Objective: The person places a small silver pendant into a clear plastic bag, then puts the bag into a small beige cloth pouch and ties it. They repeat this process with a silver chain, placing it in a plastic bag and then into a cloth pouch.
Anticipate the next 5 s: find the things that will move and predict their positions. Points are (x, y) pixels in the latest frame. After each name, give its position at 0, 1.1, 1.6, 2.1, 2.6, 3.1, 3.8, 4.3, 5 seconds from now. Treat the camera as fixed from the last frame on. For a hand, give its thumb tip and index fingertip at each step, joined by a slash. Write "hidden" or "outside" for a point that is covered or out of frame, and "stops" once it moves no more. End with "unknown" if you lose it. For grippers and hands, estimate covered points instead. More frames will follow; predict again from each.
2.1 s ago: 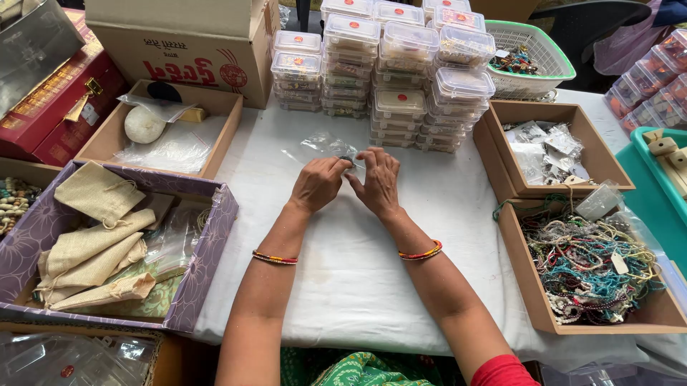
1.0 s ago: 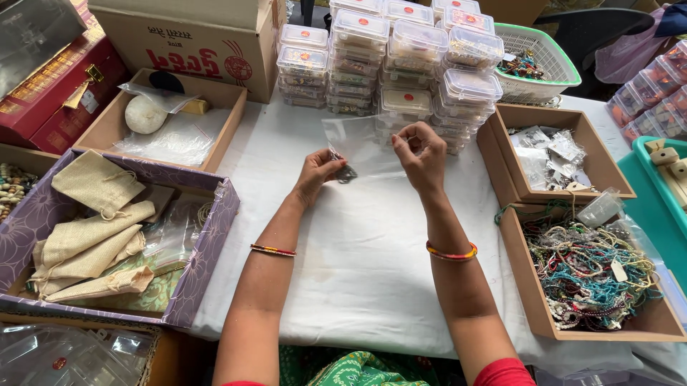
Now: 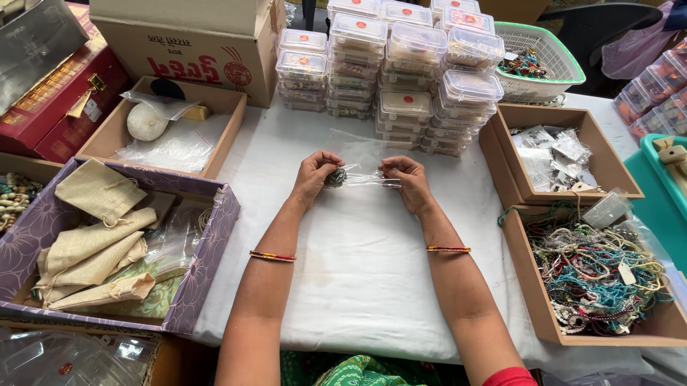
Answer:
small clear plastic bag: (363, 163) (367, 154) (369, 160) (376, 149) (363, 155) (358, 163) (355, 173) (360, 167) (357, 184)
small silver pendant: (335, 177) (340, 159) (345, 167) (367, 177) (358, 188) (359, 192) (353, 180) (363, 181) (359, 185)
left hand: (335, 165)/(339, 161) (338, 157)/(332, 156) (342, 162)/(337, 161) (358, 176)/(355, 169) (354, 170)/(353, 174) (354, 176)/(353, 175) (343, 172)/(346, 172) (359, 179)/(355, 170) (346, 176)/(352, 170)
right hand: (385, 168)/(385, 160) (393, 159)/(392, 160) (397, 157)/(399, 160) (381, 164)/(379, 164) (369, 172)/(369, 173) (366, 177)/(362, 176) (365, 182)/(362, 171) (370, 171)/(366, 169) (369, 177)/(364, 172)

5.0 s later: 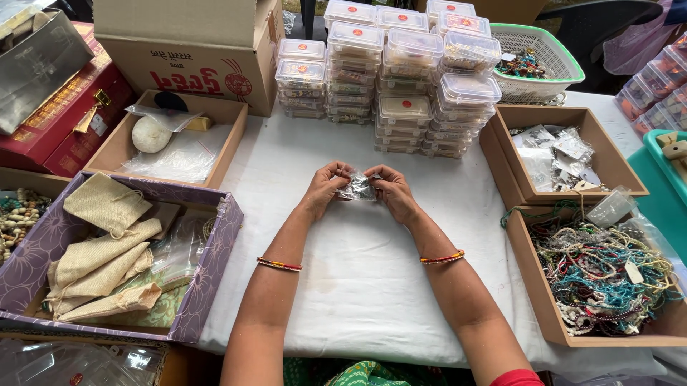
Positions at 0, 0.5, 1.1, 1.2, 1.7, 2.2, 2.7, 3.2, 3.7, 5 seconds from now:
small clear plastic bag: (357, 187) (356, 188) (354, 177) (356, 173) (357, 174) (358, 166) (360, 170) (356, 178) (356, 180) (362, 178)
small silver pendant: (360, 188) (362, 189) (359, 178) (359, 174) (360, 176) (362, 168) (362, 172) (359, 179) stops
left hand: (347, 180)/(353, 173) (338, 179)/(346, 179) (357, 180)/(352, 174) (356, 179)/(352, 172) (351, 181)/(357, 174) (348, 170)/(341, 149) (347, 173)/(338, 147) (349, 169)/(349, 160) (344, 165)/(344, 167) (353, 171)/(348, 141)
right hand: (370, 179)/(365, 175) (371, 175)/(365, 179) (368, 181)/(368, 161) (367, 180)/(369, 160) (372, 176)/(373, 160) (370, 178)/(377, 154) (373, 179)/(378, 155) (375, 168)/(370, 167) stops

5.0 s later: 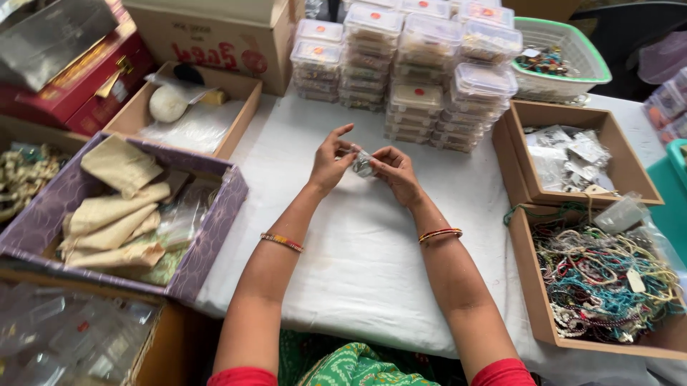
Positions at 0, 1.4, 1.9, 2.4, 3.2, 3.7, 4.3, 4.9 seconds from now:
small clear plastic bag: (363, 162) (364, 162) (365, 163) (371, 163) (385, 148) (371, 167) (366, 179) (367, 174)
small silver pendant: (363, 166) (369, 166) (368, 167) (374, 166) (387, 153) (369, 173) (367, 180) hidden
small beige cloth pouch: (120, 165) (120, 165) (162, 189) (243, 52) (349, 152) stops
left hand: (355, 155)/(352, 125) (133, 92)/(139, 98) (161, 187)/(159, 163) (224, 65)/(227, 64) (343, 160)/(344, 157) (350, 169)/(355, 158) (347, 170)/(349, 165) (345, 169)/(344, 160)
right hand: (373, 160)/(373, 156) (375, 161)/(383, 160) (376, 161)/(383, 161) (382, 161)/(390, 160) (391, 154)/(400, 141) (378, 167)/(382, 164) (360, 182)/(372, 162) (365, 169)/(375, 169)

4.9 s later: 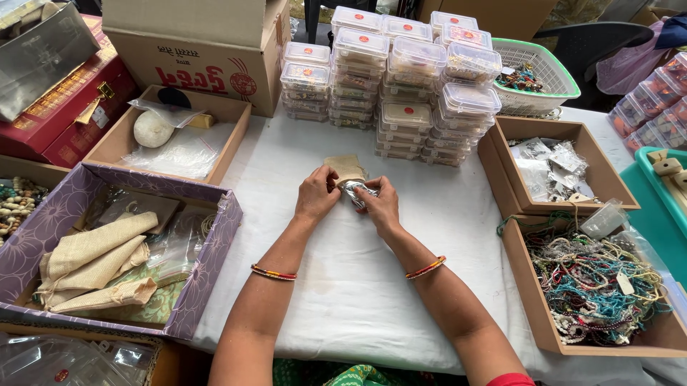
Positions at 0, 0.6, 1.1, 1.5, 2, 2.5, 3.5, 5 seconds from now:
left hand: (336, 188)/(334, 178) (346, 195)/(346, 186) (343, 199)/(344, 191) (337, 193)/(341, 191) (339, 196)/(339, 189) (338, 192)/(338, 189) (337, 206)/(341, 193) (330, 179)/(329, 176)
right hand: (356, 187)/(364, 186) (354, 186)/(359, 184) (352, 195)/(362, 184) (353, 197)/(356, 191) (353, 200)/(359, 187) (357, 194)/(357, 185) (361, 207)/(353, 193) (358, 196)/(354, 197)

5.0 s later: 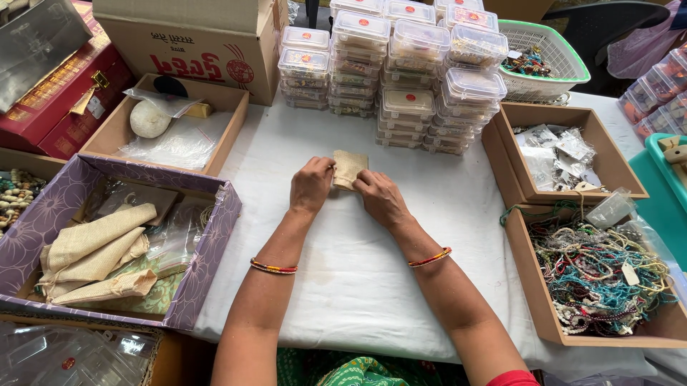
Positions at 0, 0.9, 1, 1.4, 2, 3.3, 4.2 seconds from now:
left hand: (331, 168)/(331, 165) (346, 185)/(352, 177) (349, 186)/(351, 180) (346, 185)/(348, 180) (345, 181)/(347, 173) (347, 179)/(347, 176) (349, 177)/(339, 168)
right hand: (360, 186)/(357, 187) (359, 183)/(360, 181) (359, 184)/(359, 181) (351, 195)/(354, 181) (352, 187)/(354, 177) (357, 186)/(358, 181) (356, 184)/(366, 164)

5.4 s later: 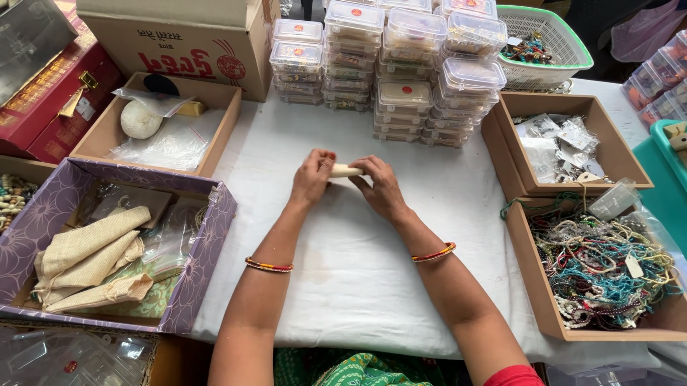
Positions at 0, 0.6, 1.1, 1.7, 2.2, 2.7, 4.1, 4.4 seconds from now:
small beige cloth pouch: (343, 170) (348, 174) (347, 179) (348, 174) (349, 173) (348, 173) (338, 189) (338, 189)
left hand: (334, 157)/(331, 155) (346, 182)/(342, 163) (314, 168)/(322, 148) unknown
right hand: (350, 178)/(350, 167) (351, 183)/(354, 169) (352, 186)/(347, 171) (353, 178)/(351, 164) (354, 177)/(352, 164) (354, 178)/(351, 165) (344, 194)/(338, 187) (350, 194)/(343, 185)

